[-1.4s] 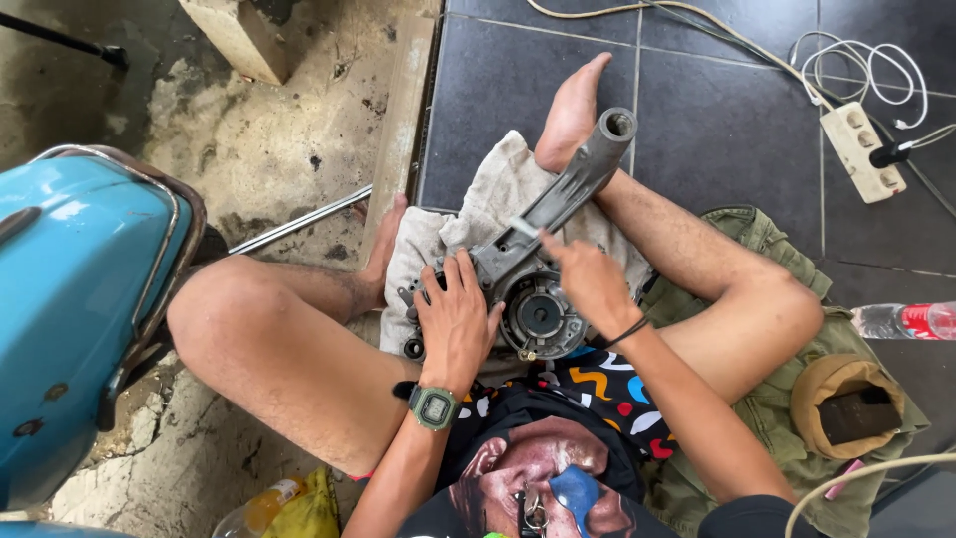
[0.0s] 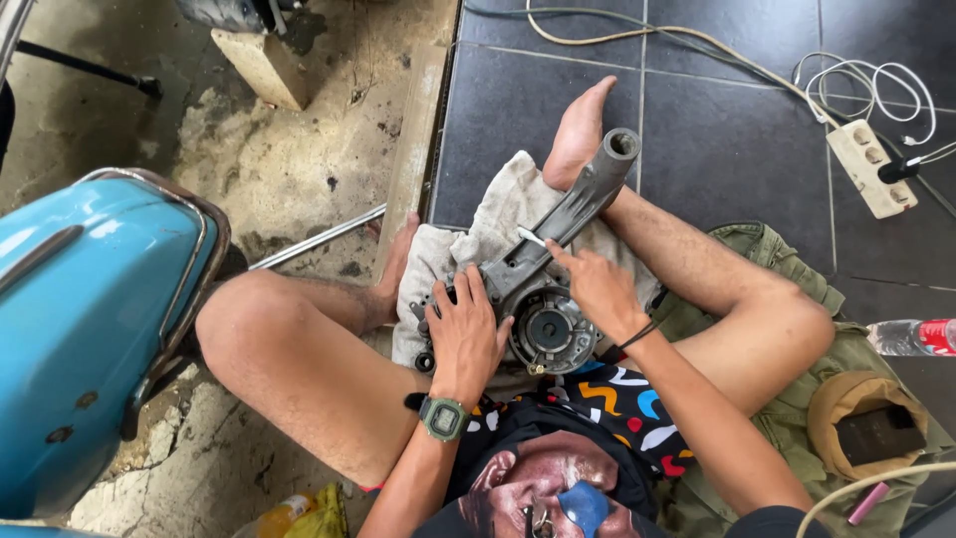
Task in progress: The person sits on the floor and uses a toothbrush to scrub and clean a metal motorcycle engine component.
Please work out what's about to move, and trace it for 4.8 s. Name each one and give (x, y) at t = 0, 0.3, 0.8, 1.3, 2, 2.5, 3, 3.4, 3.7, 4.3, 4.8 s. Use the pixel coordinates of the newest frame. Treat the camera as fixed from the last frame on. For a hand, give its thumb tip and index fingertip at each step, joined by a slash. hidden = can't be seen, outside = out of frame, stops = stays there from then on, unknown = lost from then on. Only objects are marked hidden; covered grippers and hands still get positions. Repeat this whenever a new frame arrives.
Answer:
white toothbrush: (542, 244) (547, 242) (548, 250) (553, 258) (577, 227) (561, 248) (550, 253) (562, 254) (569, 245) stops
left hand: (509, 314)/(468, 265) (509, 313)/(468, 266) (508, 313)/(468, 265) (508, 313)/(468, 265) (506, 313)/(466, 265) (509, 317)/(467, 268) (691, 498)/(763, 463) (583, 344)/(590, 297) (511, 308)/(477, 265) (505, 315)/(473, 263) (498, 311)/(464, 276)
right hand: (579, 265)/(555, 247) (580, 263)/(554, 248) (590, 277)/(559, 252) (594, 278)/(564, 258) (605, 267)/(576, 241) (594, 278)/(567, 256) (585, 283)/(565, 253) (593, 289)/(576, 254) (593, 280)/(567, 263) (598, 278)/(572, 258) (600, 276)/(571, 256)

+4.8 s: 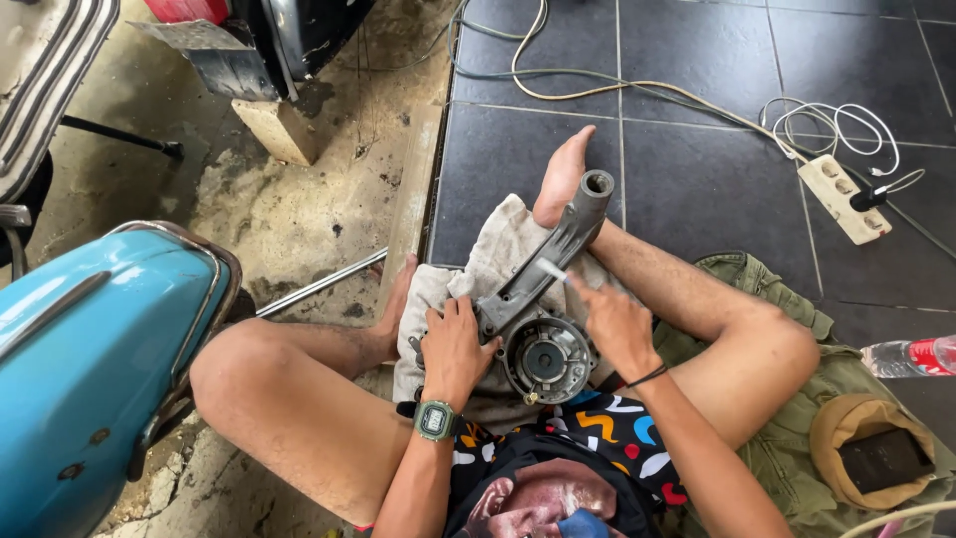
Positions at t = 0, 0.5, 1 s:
white toothbrush: (563, 276) (550, 292) (552, 289)

